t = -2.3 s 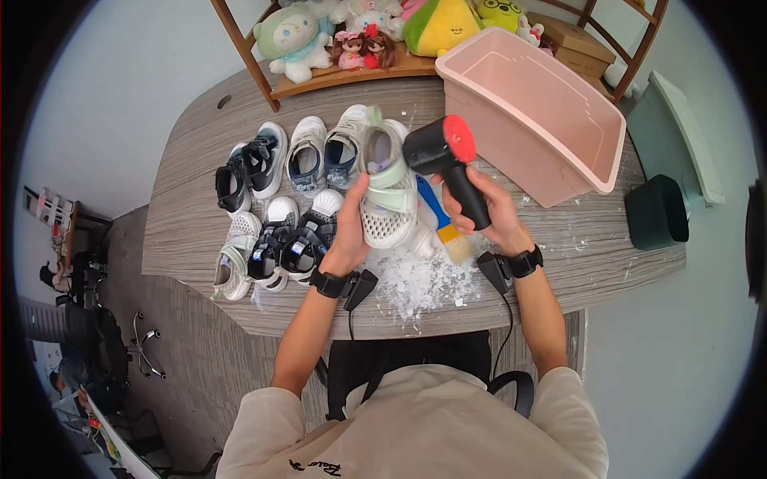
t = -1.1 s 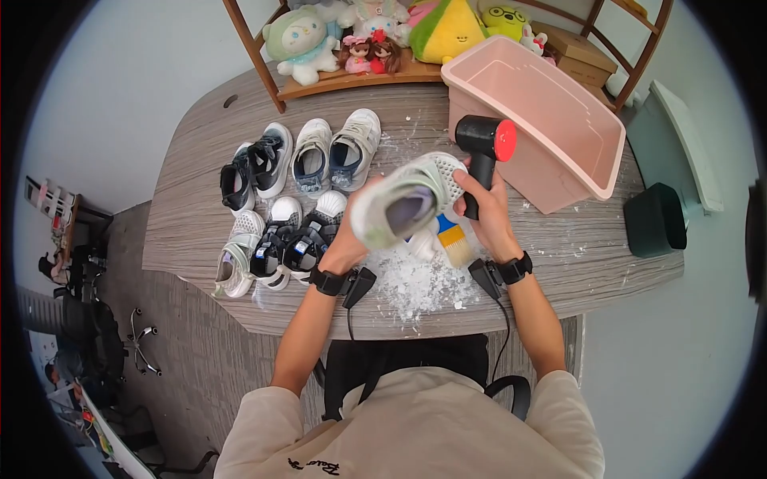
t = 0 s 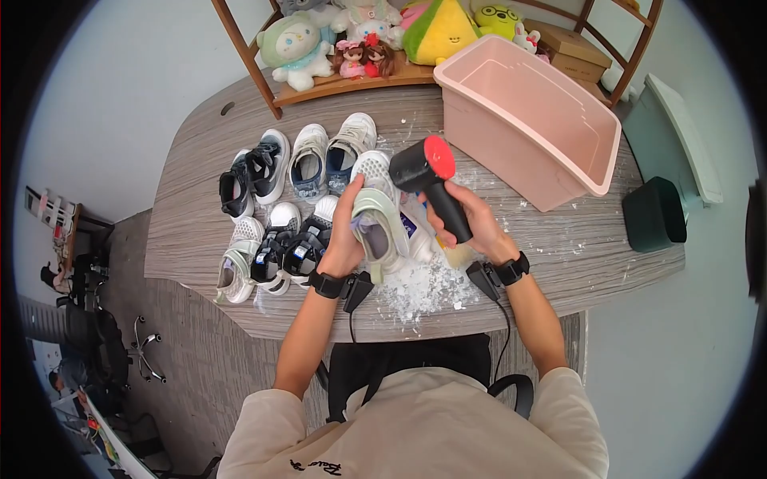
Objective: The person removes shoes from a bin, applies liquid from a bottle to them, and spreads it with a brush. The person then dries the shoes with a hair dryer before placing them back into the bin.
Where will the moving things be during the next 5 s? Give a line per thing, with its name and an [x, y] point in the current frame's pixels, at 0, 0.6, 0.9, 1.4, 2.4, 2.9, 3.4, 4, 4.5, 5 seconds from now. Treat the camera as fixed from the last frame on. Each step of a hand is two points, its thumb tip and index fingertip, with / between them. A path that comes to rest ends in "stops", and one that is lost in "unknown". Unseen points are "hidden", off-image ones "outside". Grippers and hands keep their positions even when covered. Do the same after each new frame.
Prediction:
white and mint green child's shoe: [378, 213] [366, 199] [379, 187] [370, 180] [388, 188] [403, 184] [388, 162] [383, 153] [398, 170] [382, 187]
black and red hair dryer: [429, 175] [424, 183] [435, 174] [434, 175] [483, 153] [477, 152] [444, 166] [418, 195] [466, 157] [450, 159]
left hand: [364, 177]/[390, 185] [335, 174]/[368, 168] [357, 175]/[378, 169] [379, 185]/[377, 171] [406, 219]/[400, 182] [375, 195]/[399, 171] [352, 171]/[382, 168] [375, 185]/[372, 168] [384, 199]/[380, 172] [352, 174]/[373, 172]
right hand: [457, 170]/[425, 192] [411, 236]/[406, 207] [410, 225]/[414, 202] [426, 222]/[423, 206] [456, 171]/[454, 167] [461, 164]/[454, 172] [434, 185]/[429, 194] [415, 237]/[416, 230] [450, 168]/[447, 170] [445, 175]/[436, 181]

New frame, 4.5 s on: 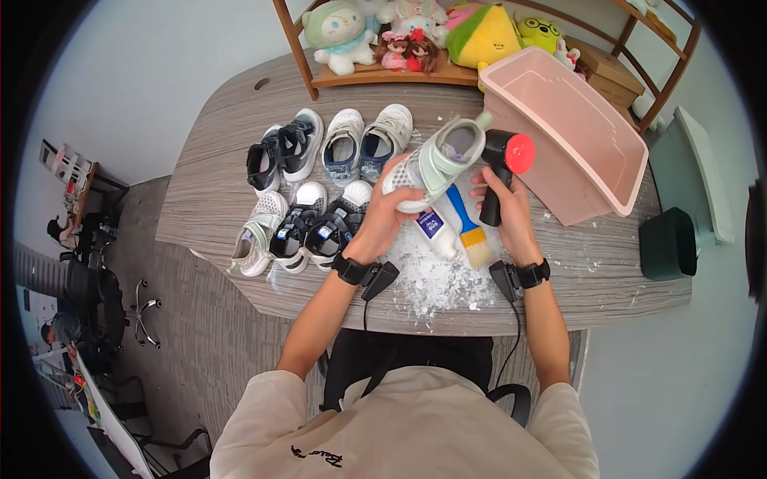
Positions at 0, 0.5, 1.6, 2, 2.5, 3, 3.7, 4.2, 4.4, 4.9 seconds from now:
white and mint green child's shoe: [434, 164] [415, 179] [435, 169] stops
white and mint green child's shoe: [259, 234] [259, 234] [259, 234] [259, 234] [265, 216] [272, 183] [472, 184] [471, 193] [472, 192] [479, 177]
black and red hair dryer: [505, 160] [490, 160] [494, 160] [486, 161] [489, 164] [493, 171] [500, 163] stops
blue-handled brush: [469, 229] [469, 229] [469, 229] [469, 229] [469, 229] [469, 229] [507, 198] [517, 198] [513, 207] [516, 207]
left hand: [419, 190]/[417, 163] [389, 161]/[410, 162] [370, 185]/[373, 172] [262, 215]/[252, 207] [263, 227]/[253, 203] [253, 192]/[247, 181] [445, 174]/[445, 171] [455, 188]/[454, 185] [455, 197]/[456, 194] [454, 170]/[443, 137]
right hand: [485, 170]/[481, 171] [480, 175]/[469, 181] [477, 180]/[476, 182] [471, 184]/[472, 184] [483, 190]/[499, 178] [482, 200]/[494, 194] [481, 206]/[485, 209] [464, 188]/[474, 180] [466, 192]/[465, 181] [487, 172]/[472, 173]

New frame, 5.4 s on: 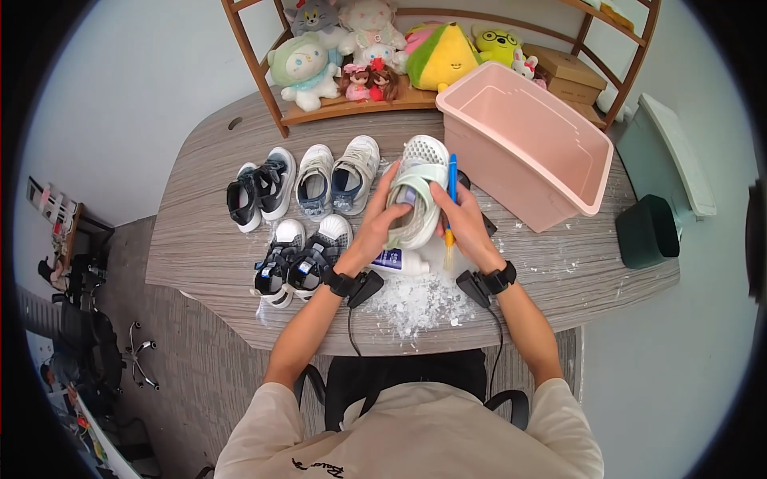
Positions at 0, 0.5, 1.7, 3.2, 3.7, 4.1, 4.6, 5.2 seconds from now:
white and mint green child's shoe: [418, 192] hidden [391, 200] [384, 202] [388, 203] [393, 204] [396, 205] [416, 229]
blue-handled brush: [451, 213] [466, 205] [459, 200] [456, 211] [471, 188] [469, 194] [483, 183] [475, 232]
right hand: [433, 184]/[426, 192] [484, 168]/[458, 193] [484, 183]/[467, 190] [473, 203]/[463, 203] [488, 186]/[476, 185] [482, 190]/[472, 189] [501, 182]/[488, 176] [465, 203]/[452, 209]

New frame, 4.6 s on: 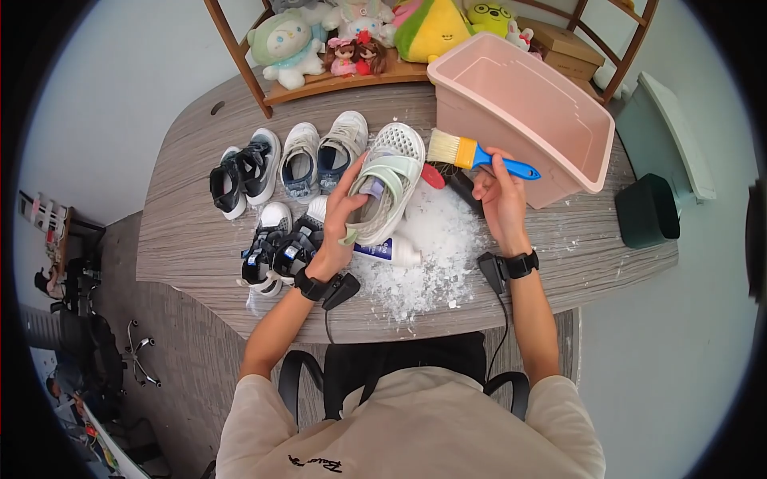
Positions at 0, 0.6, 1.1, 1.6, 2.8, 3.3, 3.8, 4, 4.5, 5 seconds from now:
white and mint green child's shoe: [386, 183] [410, 209] [420, 167] [391, 174] [371, 169] [377, 168] [375, 165] [380, 168] [381, 172] [409, 201]
blue-handled brush: [479, 157] [472, 210] [472, 214] [449, 238] [439, 182] [460, 157] [436, 196] [450, 193] [469, 156] [471, 167]
left hand: [360, 197]/[370, 156] [383, 215]/[403, 182] [383, 192]/[381, 155] [388, 177]/[385, 156] [378, 193]/[360, 156] [378, 196]/[359, 157] [375, 192]/[360, 158] [384, 200]/[364, 154] [374, 202]/[369, 160] [375, 205]/[376, 161]
right hand: [500, 156]/[485, 150] [461, 178]/[447, 185] [457, 184]/[444, 176] [415, 245]/[408, 227] [449, 183]/[440, 172] [472, 160]/[462, 146] [458, 177]/[435, 179] [474, 168]/[452, 175] [503, 159]/[489, 157] [510, 158]/[490, 156]

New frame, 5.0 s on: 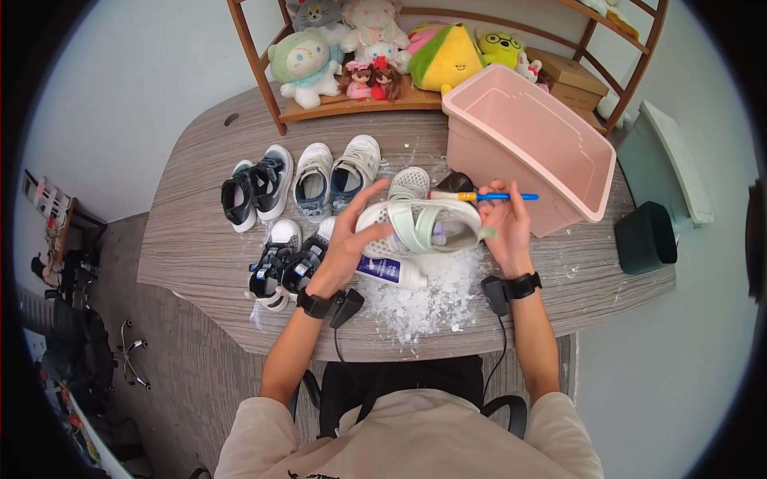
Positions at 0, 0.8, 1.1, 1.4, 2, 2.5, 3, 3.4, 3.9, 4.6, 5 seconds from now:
white and mint green child's shoe: [419, 226] [395, 255] [391, 244] [390, 236] [406, 240] [423, 226] [412, 198] [389, 188] [388, 188] [386, 202] [383, 235]
blue-handled brush: [479, 196] [451, 200] [459, 219] [471, 247] [458, 271] [457, 260] [435, 235] [471, 194] [461, 212] [467, 202] [455, 225]
left hand: [389, 228]/[391, 186] [384, 209]/[386, 200] [362, 195]/[372, 199] [342, 189]/[364, 194] [365, 196]/[384, 198] [392, 216]/[390, 194] [414, 244]/[396, 186] [399, 224]/[377, 176] [390, 217]/[362, 185] [352, 195]/[359, 178] [354, 194]/[392, 194]
right hand: [516, 189]/[498, 186] [492, 193]/[460, 181] [492, 191]/[456, 190] [469, 200]/[438, 222] [446, 238]/[430, 269] [443, 246]/[420, 240] [456, 218]/[433, 204] [497, 197]/[473, 188] [501, 198]/[476, 198] [498, 194]/[482, 190] [495, 196]/[469, 203]

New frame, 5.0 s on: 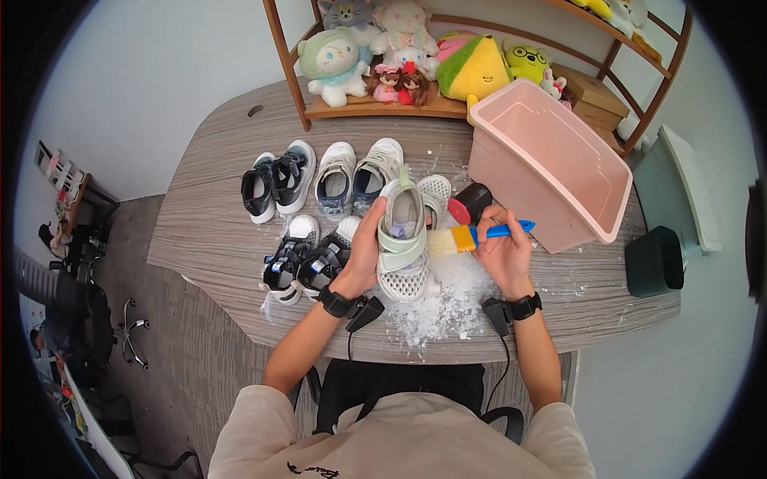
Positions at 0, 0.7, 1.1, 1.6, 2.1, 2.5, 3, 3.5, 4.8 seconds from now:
white and mint green child's shoe: [403, 239] [394, 236] [387, 230] stops
blue-handled brush: [476, 236] [476, 250] [472, 271] [459, 272] stops
white bottle with blue label: [431, 286] [431, 286] [431, 286] [431, 286] [428, 276] [452, 260] [431, 324] [398, 309] [409, 317]
left hand: [378, 197]/[415, 200] [370, 194]/[410, 202] [358, 192]/[399, 195] unknown
right hand: [514, 210]/[489, 215] [506, 212]/[478, 213] [452, 258]/[451, 242] [443, 287]/[443, 264] [442, 291]/[444, 275] [467, 244]/[469, 235] [446, 260]/[455, 251] [434, 301]/[427, 284] [407, 324]/[400, 303]

